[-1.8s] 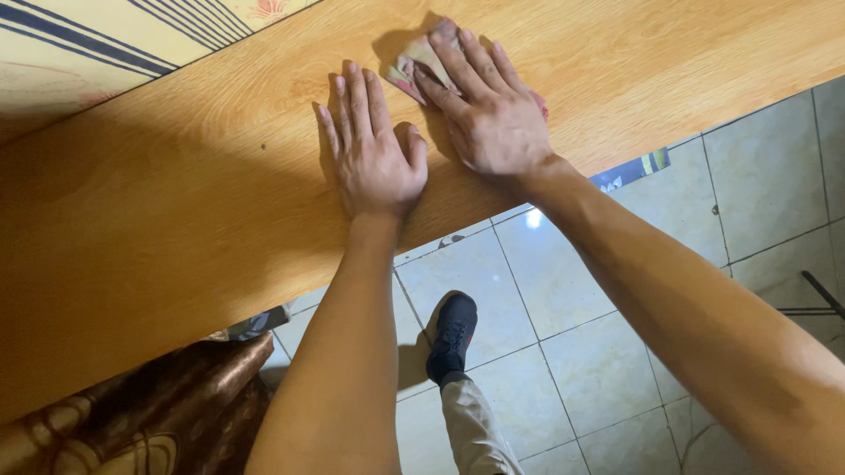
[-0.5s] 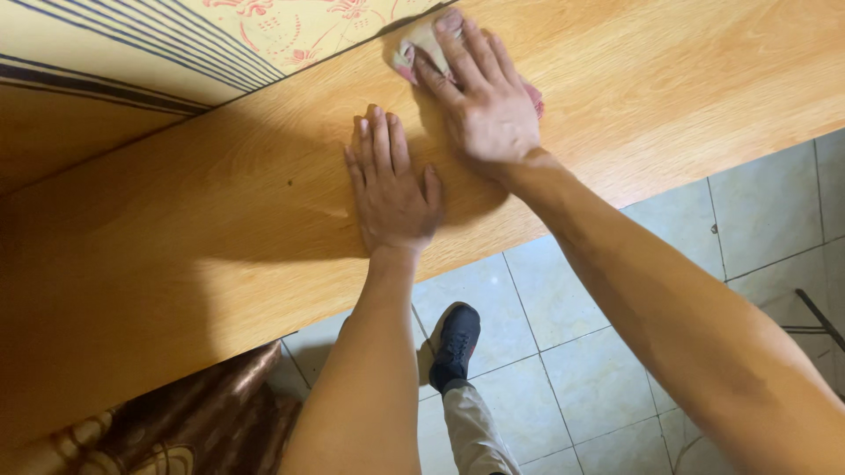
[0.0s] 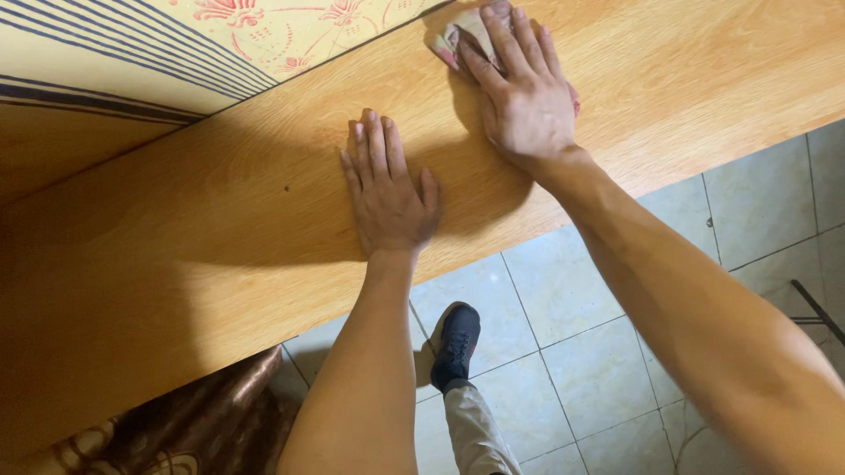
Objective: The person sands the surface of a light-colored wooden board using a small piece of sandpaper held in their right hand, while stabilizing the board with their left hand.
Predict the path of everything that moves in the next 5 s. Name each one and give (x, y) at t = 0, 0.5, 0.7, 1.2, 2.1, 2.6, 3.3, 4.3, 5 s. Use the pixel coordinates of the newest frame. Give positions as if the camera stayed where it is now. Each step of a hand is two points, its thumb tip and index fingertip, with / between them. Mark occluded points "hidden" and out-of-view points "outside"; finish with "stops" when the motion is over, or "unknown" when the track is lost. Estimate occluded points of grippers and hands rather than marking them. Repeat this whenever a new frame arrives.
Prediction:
small crumpled beige and pink sanding cloth: (474, 36) (488, 74) (482, 14) (487, 82) (500, 63) (487, 129) (488, 156) (595, 69) (602, 38)
left hand: (428, 169)/(384, 119) (427, 169)/(383, 120) (427, 167)/(384, 117) (428, 169)/(386, 118) (425, 167)/(384, 116) (426, 165)/(383, 114) (425, 161)/(385, 114) (515, 133)/(493, 73) (518, 129)/(490, 71)
right hand: (486, 79)/(465, 43) (492, 117)/(474, 83) (496, 64)/(476, 22) (498, 124)/(479, 88) (509, 113)/(491, 71) (500, 167)/(480, 132) (487, 198)/(476, 162) (597, 117)/(583, 74) (604, 88)/(585, 44)

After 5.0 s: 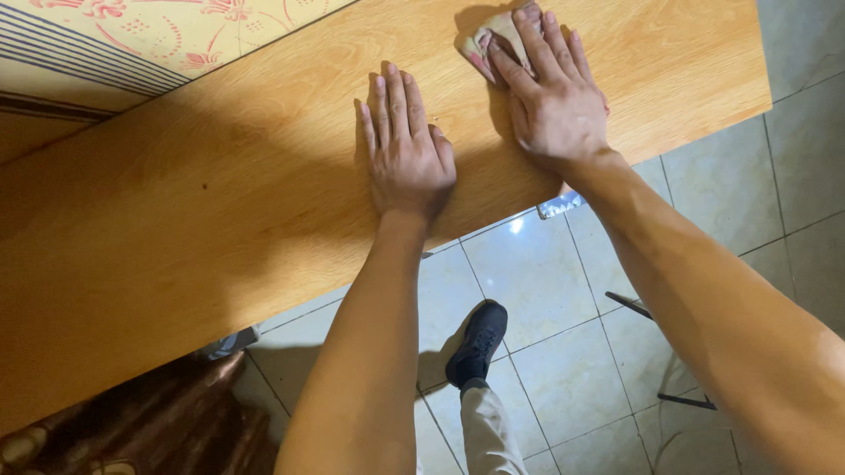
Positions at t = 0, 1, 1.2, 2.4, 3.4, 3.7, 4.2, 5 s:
small crumpled beige and pink sanding cloth: (506, 38) (429, 15) (484, 37) (453, 55) (531, 116) (520, 64) (578, 97) (613, 48)
left hand: (433, 130)/(400, 72) (436, 132)/(403, 75) (436, 132)/(404, 76) (435, 133)/(403, 76) (432, 130)/(400, 72) (431, 131)/(399, 73) (440, 131)/(416, 70) (513, 65)/(503, 3)
right hand: (514, 88)/(490, 44) (448, 69)/(422, 23) (493, 83)/(474, 44) (472, 102)/(442, 59) (531, 152)/(519, 119) (520, 99)/(508, 61) (580, 139)/(565, 102) (606, 91)/(598, 48)

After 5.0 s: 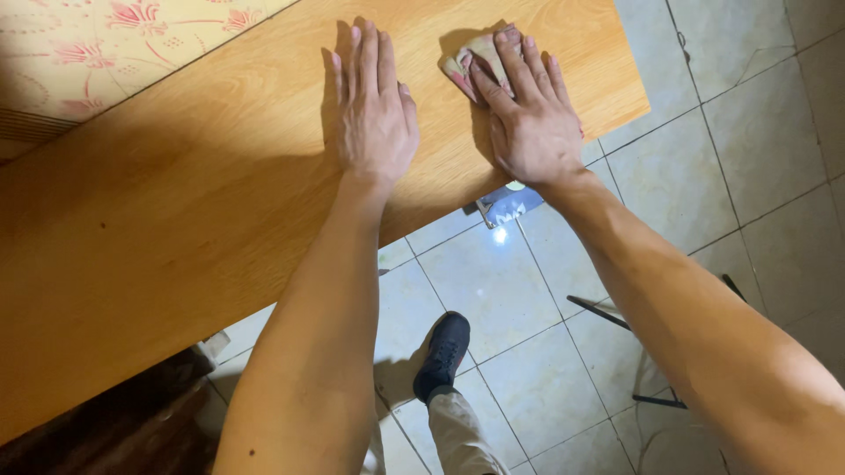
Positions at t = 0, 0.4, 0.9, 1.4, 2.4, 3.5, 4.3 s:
small crumpled beige and pink sanding cloth: (486, 58) (442, 64) outside outside outside outside (454, 20)
right hand: (488, 100)/(471, 60) (446, 111)/(430, 66) (445, 42)/outside outside (439, 39)/(425, 1) (450, 29)/outside (462, 72)/(446, 22)

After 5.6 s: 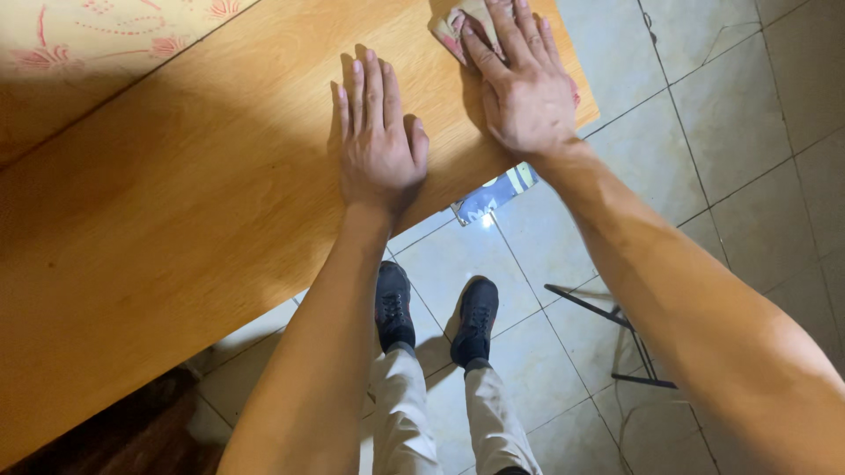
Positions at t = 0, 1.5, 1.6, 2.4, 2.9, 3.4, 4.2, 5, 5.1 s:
small crumpled beige and pink sanding cloth: (477, 21) (436, 23) (445, 39) outside outside outside outside (389, 16) (419, 32)
left hand: (414, 125)/(383, 69) (415, 119)/(378, 58) (415, 121)/(378, 60) (382, 96)/(360, 45) (360, 90)/(333, 30) (359, 91)/(331, 24) (361, 89)/(334, 24) (359, 87)/(328, 22) (350, 90)/(319, 27)
right hand: (488, 84)/(465, 35) (455, 69)/(429, 30) (471, 80)/(442, 51) (490, 36)/outside outside outside (417, 29)/outside (401, 77)/(383, 26) (424, 92)/(409, 43)

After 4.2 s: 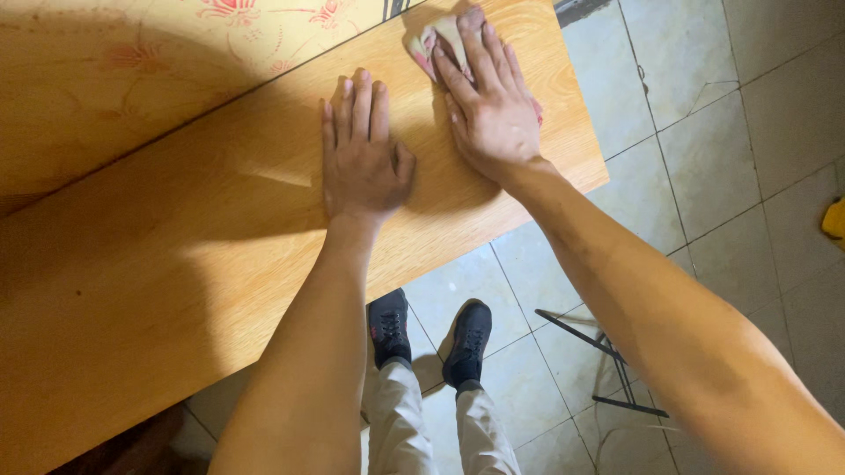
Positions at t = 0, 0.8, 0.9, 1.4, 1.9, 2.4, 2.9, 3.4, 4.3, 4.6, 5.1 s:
small crumpled beige and pink sanding cloth: (448, 40) (430, 84) (456, 100) (419, 50) (433, 73) (375, 134) (347, 83) (393, 106) (390, 144) (331, 103) (346, 128)
left hand: (397, 144)/(377, 85) (396, 143)/(373, 84) (388, 146)/(365, 89) (324, 185)/(290, 132) (324, 180)/(287, 123) (326, 182)/(285, 126) (322, 180)/(282, 128) (320, 175)/(284, 123) (288, 188)/(257, 153) (263, 208)/(225, 169) (268, 212)/(225, 167)
right hand: (453, 95)/(439, 47) (435, 137)/(424, 92) (455, 151)/(446, 108) (421, 112)/(407, 63) (437, 129)/(421, 85) (392, 176)/(366, 141) (363, 131)/(335, 88) (408, 146)/(381, 112) (403, 184)/(380, 147) (345, 149)/(320, 107) (360, 169)/(338, 135)

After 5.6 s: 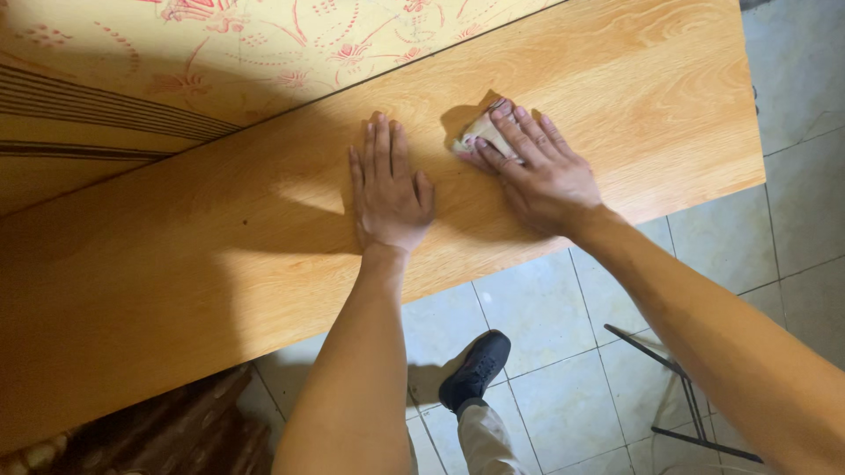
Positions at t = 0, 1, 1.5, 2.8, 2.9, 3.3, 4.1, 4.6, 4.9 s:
small crumpled beige and pink sanding cloth: (490, 132) (492, 62) (503, 100) (489, 201) (510, 197) (470, 163) (421, 158) (432, 116) (401, 164)
left hand: (420, 175)/(394, 124) (419, 174)/(392, 126) (418, 176)/(390, 125) (415, 170)/(387, 121) (411, 166)/(387, 125) (402, 199)/(396, 162) (363, 216)/(331, 168) (375, 215)/(334, 165) (376, 217)/(334, 168)
right hand: (500, 174)/(479, 144) (503, 110)/(483, 74) (518, 138)/(497, 106) (502, 238)/(481, 206) (518, 231)/(500, 203) (473, 197)/(457, 159) (435, 196)/(411, 164) (447, 160)/(423, 124) (417, 197)/(394, 166)

